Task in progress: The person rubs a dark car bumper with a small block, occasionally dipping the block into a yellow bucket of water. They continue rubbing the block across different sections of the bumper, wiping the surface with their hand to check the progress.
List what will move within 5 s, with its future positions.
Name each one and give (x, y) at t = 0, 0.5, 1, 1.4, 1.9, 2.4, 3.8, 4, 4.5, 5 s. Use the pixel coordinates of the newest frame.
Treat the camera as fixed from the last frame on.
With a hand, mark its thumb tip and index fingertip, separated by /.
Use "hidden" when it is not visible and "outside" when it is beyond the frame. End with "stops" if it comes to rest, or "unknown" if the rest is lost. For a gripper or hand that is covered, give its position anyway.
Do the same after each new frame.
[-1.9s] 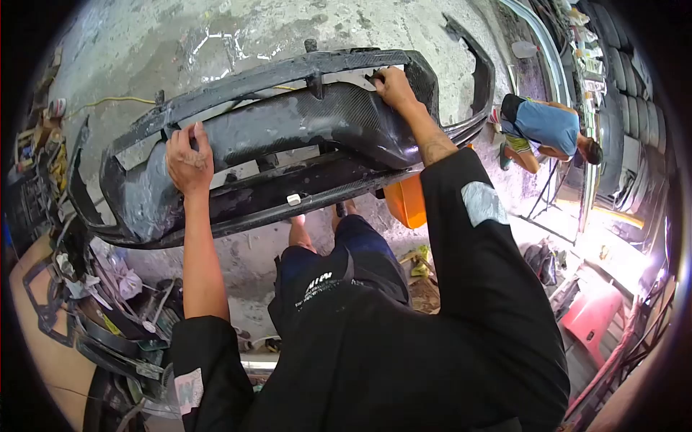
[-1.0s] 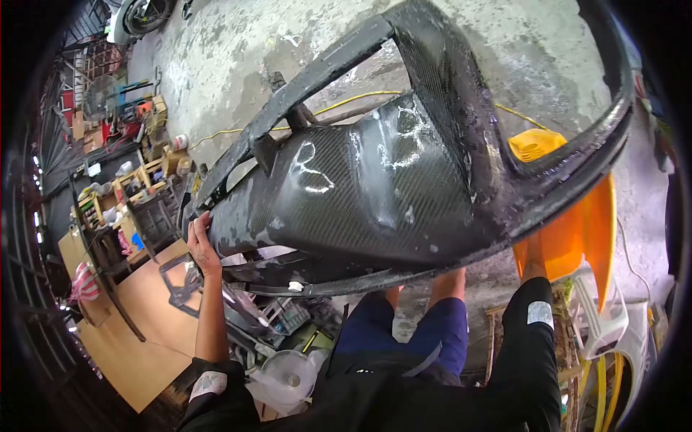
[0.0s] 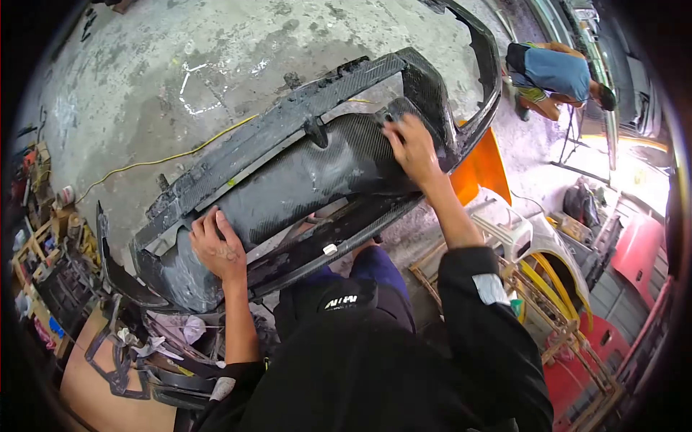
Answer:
black sandpaper sheet: (396, 111) (400, 152) (412, 148) (427, 224) (426, 226) (423, 241) (475, 240) (484, 231) (493, 214) (489, 210)
thin dark sanding block: (396, 111) (405, 151) (410, 144) (420, 224) (415, 233) (387, 271) (402, 239) (447, 242) hidden hidden
left hand: (219, 214)/(215, 208) (216, 216)/(209, 210) (221, 234)/(218, 219) (428, 243)/(435, 217) (424, 244)/(411, 218) (396, 241)/(406, 228) (391, 247)/(399, 229) (446, 247)/(453, 231) (426, 253)/(425, 244) (356, 311)/(350, 305)
right hand: (389, 139)/(393, 135) (394, 144)/(398, 141) (408, 155)/(418, 138) (429, 211)/(430, 190) (431, 229)/(424, 213) (431, 261)/(419, 262) (482, 251)/(481, 242) (490, 239)/(488, 233) (500, 216)/(497, 212) (501, 211)/(495, 203)

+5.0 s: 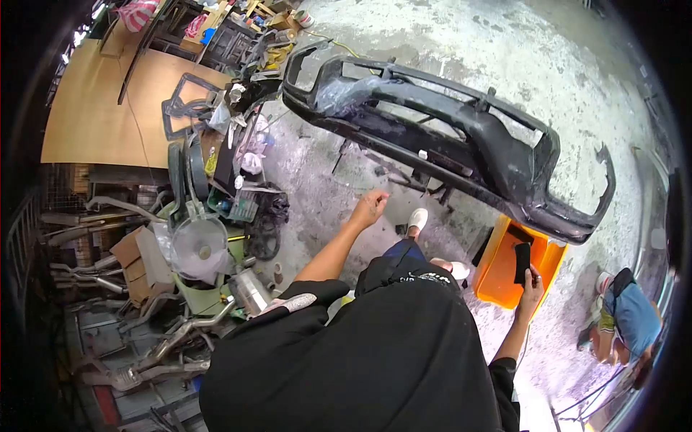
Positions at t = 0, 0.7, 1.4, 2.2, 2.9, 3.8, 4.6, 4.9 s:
black sandpaper sheet: (522, 262) (499, 270) (507, 266) (502, 280) (511, 266) (505, 284) (518, 194) (515, 168)
thin dark sanding block: hidden hidden (482, 209) hidden hidden (517, 285) stops
black rectangular sanding block: hidden hidden hidden (499, 235) (499, 235) hidden (502, 162) (471, 106)
left hand: (385, 202)/(386, 197) (346, 127)/(357, 119) (486, 207)/(499, 197) (507, 267)/(509, 265) (515, 267)/(517, 261) (512, 264)/(511, 260) (507, 139)/(512, 169) (478, 113)/(476, 119)
right hand: (530, 271)/(529, 265) (500, 281)/(503, 279) (507, 283)/(510, 278) (503, 277)/(502, 276) (513, 271)/(510, 262) (506, 286)/(504, 287) (525, 204)/(529, 203) (524, 179)/(528, 178)

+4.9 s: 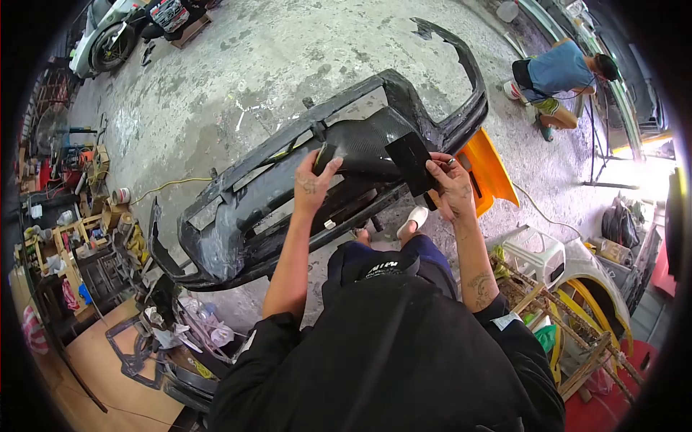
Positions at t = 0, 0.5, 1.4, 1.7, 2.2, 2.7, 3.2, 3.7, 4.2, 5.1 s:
black sandpaper sheet: (412, 163) (376, 182) (373, 190) (369, 186) (359, 185) (366, 160) (383, 143) (381, 125) (392, 141) (365, 114)
black rectangular sanding block: (323, 159) (357, 172) (358, 190) (363, 189) (360, 186) (368, 159) (386, 141) (383, 124) (394, 140) (366, 114)
left hand: (336, 157)/(335, 159) (364, 161)/(381, 156) (352, 165)/(368, 176) (355, 166)/(375, 167) (365, 188)/(362, 170) (380, 163)/(370, 155) (398, 150)/(396, 139) (385, 129)/(383, 122) (397, 145)/(396, 139) (367, 116)/(364, 111)
right hand: (429, 165)/(428, 155) (388, 182)/(390, 168) (383, 185)/(375, 166) (388, 177)/(391, 166) (373, 190)/(372, 181) (401, 156)/(410, 139) (399, 101)/(412, 101) stops

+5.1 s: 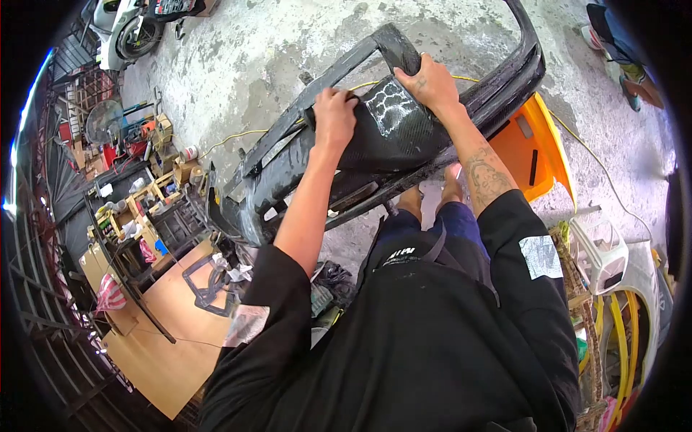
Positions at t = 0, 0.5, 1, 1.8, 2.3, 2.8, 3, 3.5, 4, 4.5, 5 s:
black sandpaper sheet: (348, 98) (349, 99) (365, 119) (360, 96) (373, 121) (350, 103) (375, 129) (376, 84) (393, 107) (390, 86) (408, 113)
black rectangular sanding block: (348, 98) (349, 99) (365, 119) (360, 96) (373, 121) (350, 103) (375, 129) (376, 84) (393, 107) (390, 86) (408, 113)
left hand: (350, 101)/(348, 93) (356, 102)/(355, 101) (374, 123)/(375, 120) (365, 97)/(364, 95) (380, 126)/(380, 123) (358, 103)/(348, 102) (390, 135)/(382, 130) (380, 85)/(375, 83) (401, 116)/(399, 100) (390, 86)/(391, 76) (415, 120)/(414, 107)
right hand: (394, 72)/(421, 68) (396, 71)/(421, 67) (395, 70)/(422, 67) (395, 76)/(421, 72) (395, 73)/(422, 69) (392, 71)/(420, 66) (394, 72)/(421, 67) (395, 73)/(421, 70) (386, 68)/(424, 68) (392, 57)/(422, 71) (391, 60)/(423, 71)

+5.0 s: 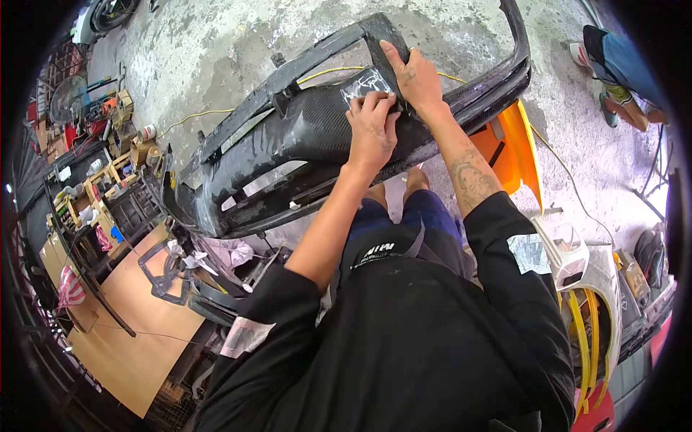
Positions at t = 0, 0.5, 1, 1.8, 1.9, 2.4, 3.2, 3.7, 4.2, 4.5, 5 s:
black sandpaper sheet: (387, 107) (368, 76) (388, 106) (372, 80) (365, 69) (376, 90) (368, 74) (386, 105) (364, 67) (364, 67) (370, 90)
black rectangular sanding block: (387, 107) (368, 76) (388, 106) (372, 80) (365, 69) (376, 90) (368, 74) (386, 105) (364, 67) (364, 67) (370, 90)
left hand: (394, 115)/(395, 101) (370, 77)/(373, 69) (394, 115)/(397, 100) (373, 84)/(375, 73) (366, 72)/(368, 64) (379, 93)/(380, 83) (369, 75)/(369, 66) (393, 113)/(393, 101) (365, 68)/(363, 63) (365, 71)/(364, 65) (372, 90)/(370, 85)

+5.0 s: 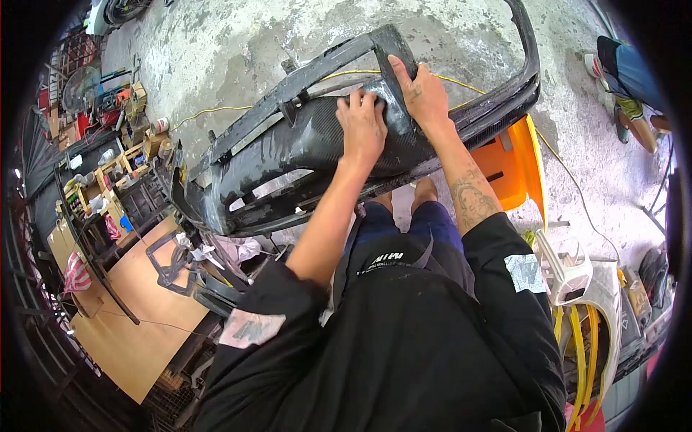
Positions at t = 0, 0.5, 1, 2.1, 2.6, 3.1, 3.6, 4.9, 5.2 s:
black sandpaper sheet: (375, 104) (369, 95) (371, 78) (235, 151) (242, 151) (244, 149) (245, 147) (233, 152) (222, 157)
black rectangular sanding block: (375, 104) (369, 95) (371, 78) (235, 151) (242, 151) (244, 149) (245, 147) (233, 152) (222, 157)
left hand: (377, 104)/(375, 98) (371, 91)/(368, 89) (369, 77)/(367, 73) (238, 145)/(232, 138) (246, 144)/(240, 135) (249, 141)/(236, 141) (248, 142)/(239, 140) (234, 148)/(230, 139) (220, 154)/(224, 146)
right hand: (389, 62)/(417, 81) (387, 66)/(415, 82) (389, 63)/(416, 82) (338, 121)/(354, 99) (465, 183)/(459, 179) (472, 157)/(471, 163) (501, 173)/(495, 172) (264, 181)/(274, 150) (283, 219)/(280, 203)

